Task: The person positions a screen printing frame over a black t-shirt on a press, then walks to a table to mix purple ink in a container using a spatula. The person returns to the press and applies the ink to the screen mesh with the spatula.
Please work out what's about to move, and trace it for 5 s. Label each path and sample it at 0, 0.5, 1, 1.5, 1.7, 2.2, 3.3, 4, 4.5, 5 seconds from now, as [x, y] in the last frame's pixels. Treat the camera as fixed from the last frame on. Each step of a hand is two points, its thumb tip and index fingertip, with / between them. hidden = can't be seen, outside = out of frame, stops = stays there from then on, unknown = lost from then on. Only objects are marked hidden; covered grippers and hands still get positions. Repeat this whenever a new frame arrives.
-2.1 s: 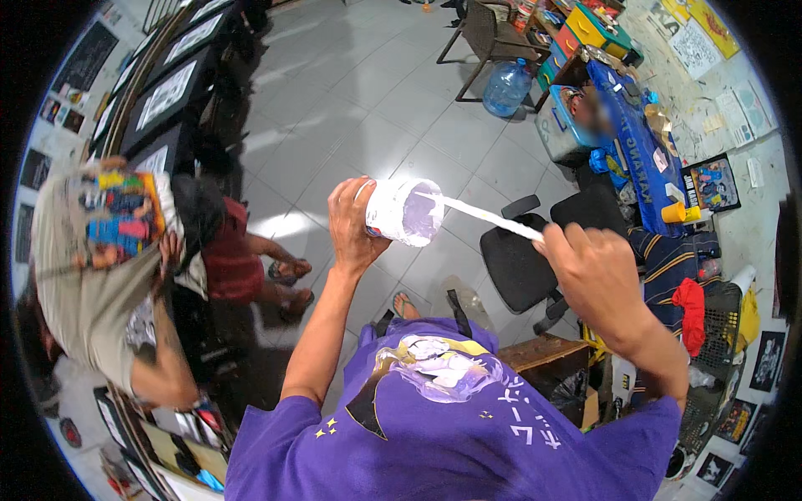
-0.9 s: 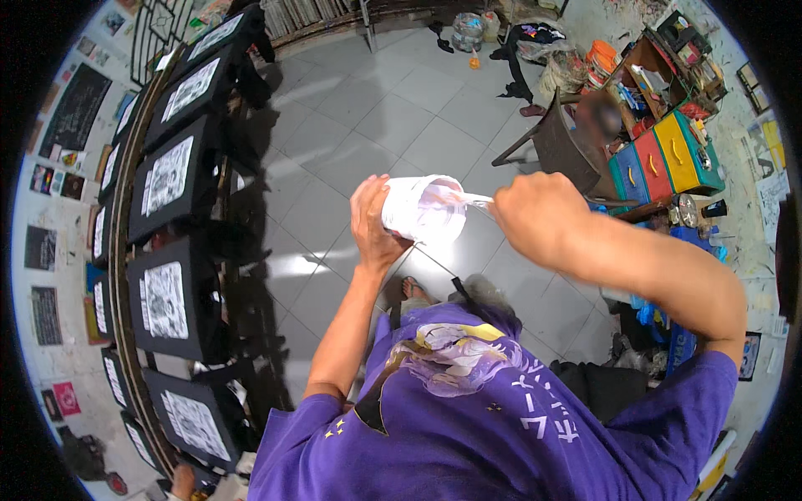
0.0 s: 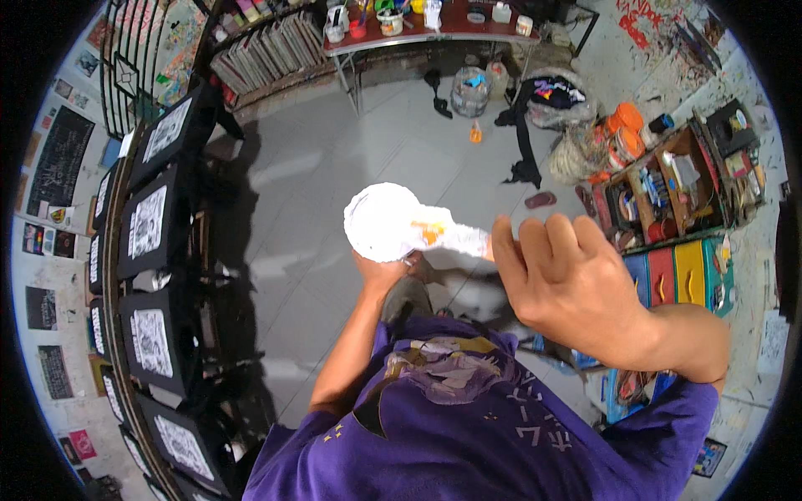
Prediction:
white plastic tub of lilac ink: [382, 223] [397, 51] [436, 5] outside outside outside [466, 13] stops
long ink-coated spatula: [451, 235] [457, 60] [491, 13] [467, 1] outside outside outside outside outside outside
clear jar of pale lilac ink: [432, 14] [432, 14] [432, 14] [432, 14] [432, 14] [432, 14] [432, 14] [434, 15] [438, 4] outside
left hand: [419, 244]/[399, 214] [422, 99]/[385, 74] [446, 43]/[419, 25] [442, 34]/[413, 18] [424, 29]/[397, 16] [441, 23]/[421, 13] [473, 41]/[463, 33] [446, 32]/[426, 26] [445, 21]/[434, 19] outside
right hand: [535, 265]/[528, 229] [513, 79]/[497, 56] [534, 23]/[523, 11] [492, 0]/[499, 10] outside/[491, 2] outside outside outside outside outside

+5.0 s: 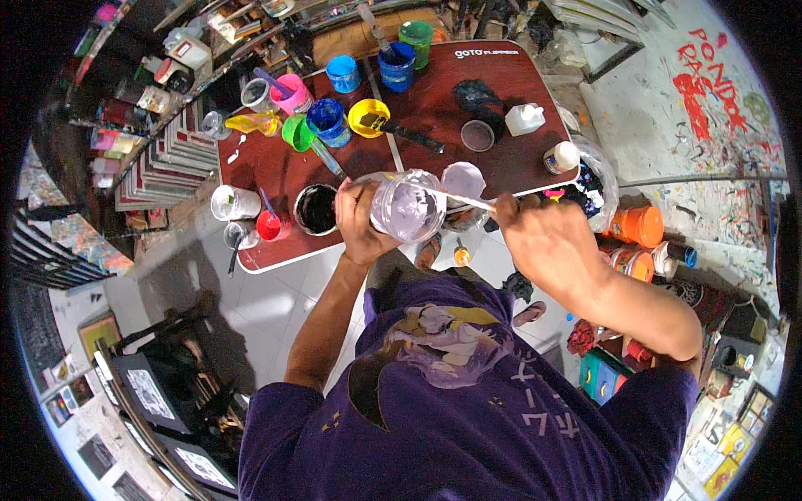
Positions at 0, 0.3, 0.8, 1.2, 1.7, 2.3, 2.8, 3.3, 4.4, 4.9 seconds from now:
long ink-coated spatula: [461, 198] [469, 170] [482, 185] [467, 206] [449, 212] [453, 199] [510, 185] [524, 155] [465, 197] [443, 188]
clear jar of pale lilac ink: [401, 207] [415, 171] [441, 175] [440, 169] [435, 157] [437, 138] [424, 125] [442, 147] [440, 156] [427, 133]
left hand: [408, 221]/[378, 185] [414, 184]/[387, 138] [417, 192]/[422, 139] [419, 189]/[421, 144] [413, 150]/[421, 139] [410, 124]/[419, 111] [410, 133]/[417, 73] [421, 181]/[437, 102] [413, 179]/[454, 123] [392, 156]/[461, 95]
right hand: [511, 225]/[518, 217] [510, 194]/[519, 200] [504, 197]/[527, 223] [488, 221]/[510, 250] [470, 230]/[484, 266] [481, 226]/[483, 264] [553, 222]/[557, 249] [573, 200]/[579, 193] [488, 202]/[499, 244] [462, 199]/[462, 237]

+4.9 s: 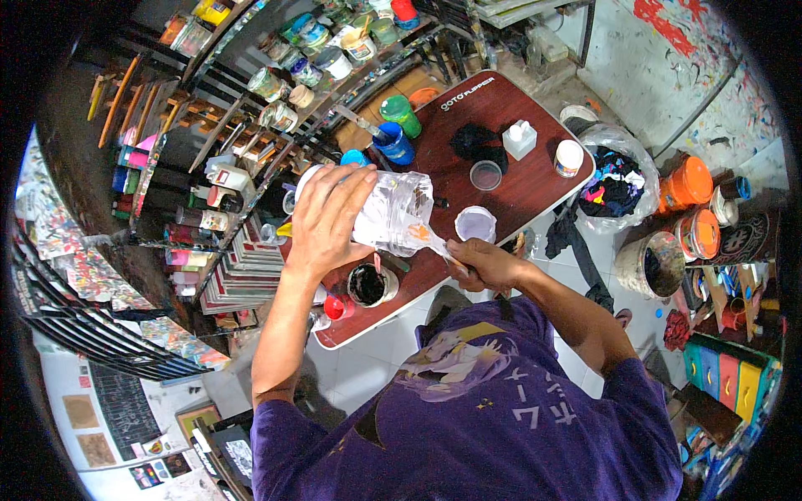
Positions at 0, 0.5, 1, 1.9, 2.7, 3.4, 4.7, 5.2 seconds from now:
long ink-coated spatula: [431, 239] [442, 224] [498, 217] hidden [496, 227] [502, 230] [510, 223] [505, 236]
clear jar of pale lilac ink: [373, 208] [373, 197] [407, 208] [427, 224] [420, 242] stops
left hand: [369, 231]/[375, 173] [360, 225]/[370, 160] [407, 236]/[408, 181] [444, 248]/[415, 206] [451, 245]/[408, 243] [509, 232]/[475, 218] [507, 234]/[479, 219] [506, 238]/[478, 225]
right hand: [450, 242]/[464, 274] [467, 234]/[479, 261] [528, 222]/[544, 238] [499, 219]/[504, 220] [519, 229]/[517, 218] [520, 239]/[524, 222] [546, 231]/[554, 222] [527, 254]/[537, 251]

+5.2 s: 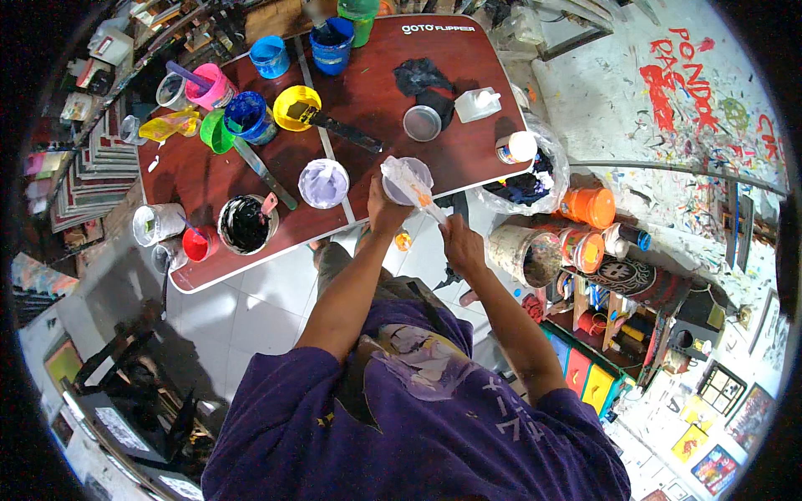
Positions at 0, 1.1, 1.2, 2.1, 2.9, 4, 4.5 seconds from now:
white plastic tub of lilac ink: [406, 183] [407, 181] [406, 180] [426, 219] [339, 429] [298, 473] [308, 478]
long ink-coated spatula: [421, 198] [461, 211] [460, 208] [456, 259] [359, 427] hidden hidden
left hand: [419, 198]/[390, 172] [419, 203]/[388, 170] [421, 203]/[388, 169] [409, 206]/[414, 174] [346, 359]/[289, 364] [311, 409]/[257, 434] [307, 418]/[267, 448]
right hand: [442, 227]/[451, 226] [492, 245]/[509, 241] [491, 240]/[506, 237] [481, 272]/[500, 297] [387, 425]/[386, 419] [321, 464]/[317, 461] [335, 456]/[334, 451]

